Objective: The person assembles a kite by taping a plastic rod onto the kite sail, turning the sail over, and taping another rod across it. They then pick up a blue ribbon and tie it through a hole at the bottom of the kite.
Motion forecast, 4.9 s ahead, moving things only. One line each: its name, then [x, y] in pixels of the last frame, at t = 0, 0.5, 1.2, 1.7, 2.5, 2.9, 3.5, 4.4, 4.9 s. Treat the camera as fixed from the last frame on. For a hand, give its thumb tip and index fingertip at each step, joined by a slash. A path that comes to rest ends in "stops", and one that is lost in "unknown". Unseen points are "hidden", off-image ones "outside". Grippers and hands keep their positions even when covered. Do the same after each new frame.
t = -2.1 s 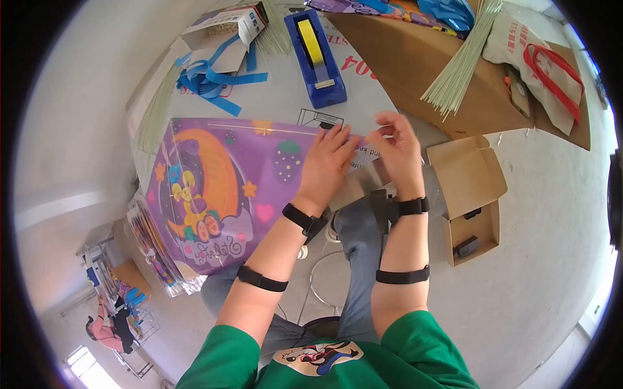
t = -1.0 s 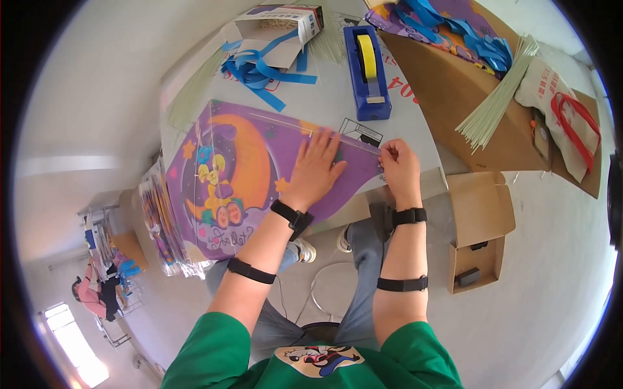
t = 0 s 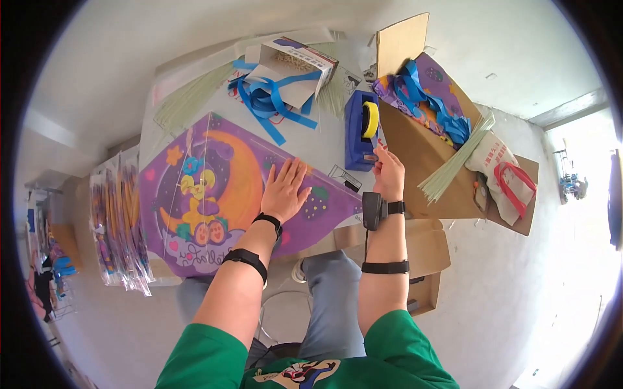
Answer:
purple cartoon kite sail: [230, 194] [230, 198] [240, 196] [240, 194] [239, 193] [239, 193] [239, 194] [245, 192] [246, 193]
piece of clear tape: [375, 144] [368, 171] [314, 175] [308, 172] [310, 172] [310, 172] [312, 174] hidden hidden
left hand: [308, 189]/[303, 164] [307, 188]/[303, 164] [296, 177]/[298, 159] [295, 174]/[303, 163] [297, 178]/[311, 167] [297, 178]/[311, 169] [296, 180]/[313, 169] [302, 194]/[314, 175] [301, 194]/[306, 180]
right hand: [379, 147]/[377, 151] [367, 173]/[365, 176] [320, 175]/[317, 174] [313, 174]/[322, 173] [312, 172]/[320, 175] [312, 173]/[321, 175] [318, 178]/[326, 175] [334, 179]/[334, 180] [335, 178]/[335, 181]

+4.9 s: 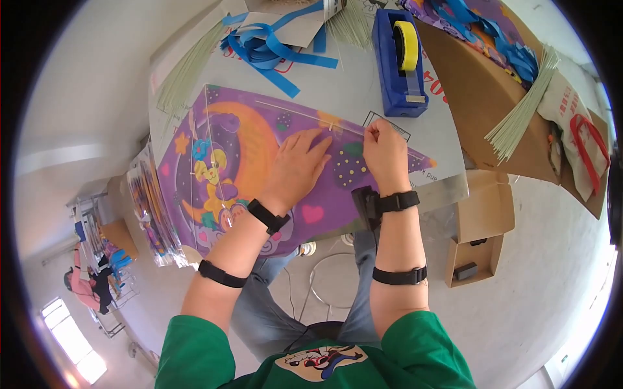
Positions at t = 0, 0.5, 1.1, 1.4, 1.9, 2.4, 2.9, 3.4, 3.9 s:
thin white plastic rod: [346, 129] [347, 129] [346, 128] [346, 129] [342, 142] stops
left hand: [327, 159]/[331, 140] [346, 158]/[343, 125] [337, 159]/[336, 129] [327, 171]/[327, 141] [326, 196]/[328, 163] stops
right hand: [371, 132]/[371, 135] [368, 130]/[368, 129] [371, 129]/[369, 129] [366, 130]/[364, 131] [348, 149]/[358, 148] [351, 143]/[359, 145] [350, 143]/[357, 146] [349, 152]/[356, 153] [348, 154]/[356, 154]

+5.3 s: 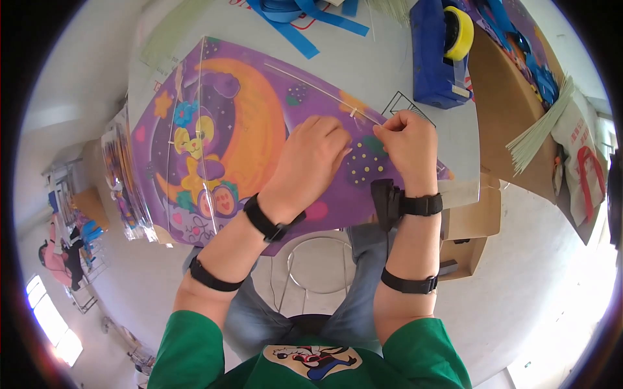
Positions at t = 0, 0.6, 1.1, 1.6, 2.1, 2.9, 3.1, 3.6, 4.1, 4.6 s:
purple cartoon kite sail: [248, 146] [270, 149] [269, 151] [267, 151] [268, 149] stops
left hand: [340, 153]/[344, 139] [359, 132]/[361, 125] [354, 126]/[358, 121] [356, 121]/[357, 118] [345, 117]/[350, 111] [354, 141]/[353, 124] [359, 133]/[362, 121] [356, 128]/[358, 122] [354, 122]/[352, 116] [355, 118]/[351, 109]

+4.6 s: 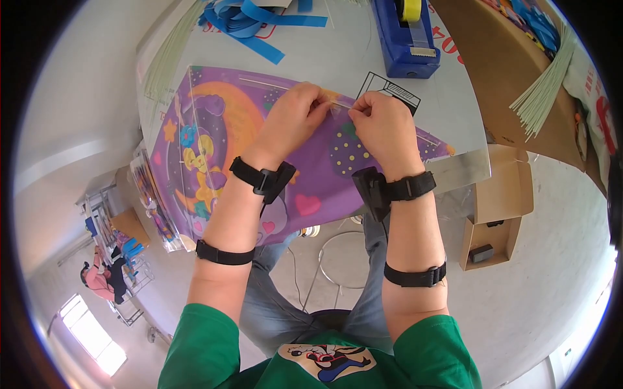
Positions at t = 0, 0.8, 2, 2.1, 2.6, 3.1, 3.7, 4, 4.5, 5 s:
left hand: [327, 109]/[321, 102] [329, 111]/[326, 104] [327, 110]/[328, 104] [321, 112]/[323, 103] [330, 154]/[331, 123] stops
right hand: [356, 113]/[360, 110] [356, 113]/[359, 114] [342, 111]/[342, 106] [341, 111]/[342, 106] [338, 108]/[338, 106] [340, 103]/[342, 103] [342, 100]/[346, 102] [342, 103]/[346, 105] [347, 104]/[349, 104] [339, 104]/[354, 104]

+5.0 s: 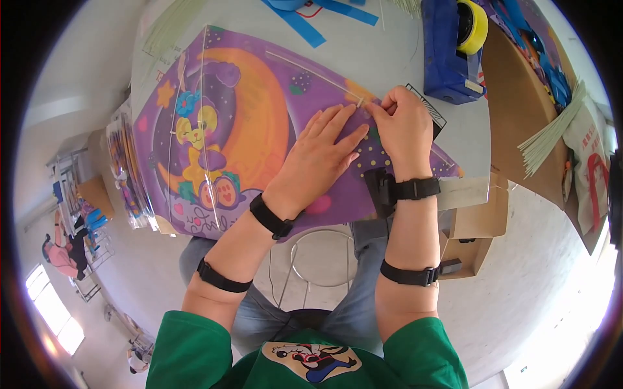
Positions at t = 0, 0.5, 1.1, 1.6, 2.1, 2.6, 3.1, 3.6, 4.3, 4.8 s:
piece of clear tape: hidden hidden hidden hidden [484, 77] [463, 105] [352, 110] [345, 100] [350, 103] [350, 103]
left hand: [353, 154]/[366, 127] [349, 159]/[365, 132] [367, 168]/[380, 124] [356, 156]/[367, 119] [335, 172]/[339, 131] [337, 171]/[339, 132] [329, 129]/[330, 111] [345, 90]/[344, 88] [351, 93]/[343, 82] [352, 93]/[340, 81]
right hand: [372, 107]/[388, 111] [370, 121]/[387, 113] [459, 90]/[467, 91] [476, 84]/[478, 81] [489, 87]/[482, 89] [465, 116]/[459, 119] [372, 112]/[368, 112] [344, 112]/[342, 109] [348, 112]/[352, 115] [348, 112]/[352, 115]

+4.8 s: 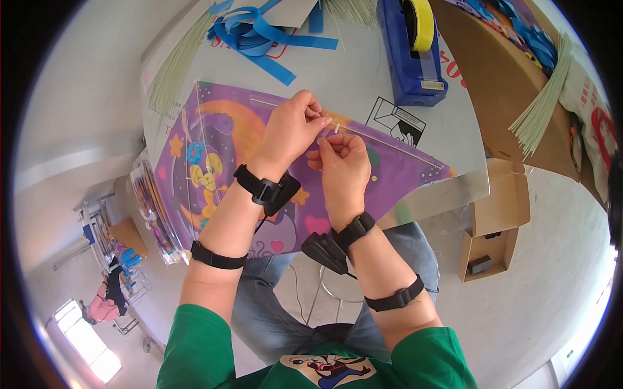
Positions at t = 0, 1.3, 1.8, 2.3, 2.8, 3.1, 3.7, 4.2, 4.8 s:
purple cartoon kite sail: [247, 167] [247, 170] [245, 170] [262, 180] [264, 186] [271, 178] [310, 163] [281, 174] [281, 174]
thin white plastic rod: [349, 130] [349, 130] [349, 132] [355, 133] [333, 164] [333, 164] [333, 164] hidden hidden
thin white plastic rod: [186, 175] [186, 175] [186, 175] [186, 175] [186, 175] [213, 190] [191, 192] [174, 192] [176, 181]
left hand: [326, 120]/[314, 112] [325, 126]/[324, 99] [332, 151]/[339, 113] [386, 173]/[388, 133] [275, 181]/[268, 174] [221, 195]/[213, 198] [191, 196]/[190, 197] [183, 189]/[182, 192] [176, 187]/[176, 186]
right hand: [324, 139]/[329, 140] [365, 130]/[369, 130] [411, 118]/[416, 115] [417, 110]/[421, 105] [401, 104]/[402, 95] [333, 154]/[325, 122] [386, 180]/[380, 145] [191, 173]/[180, 163] [192, 169]/[193, 164]

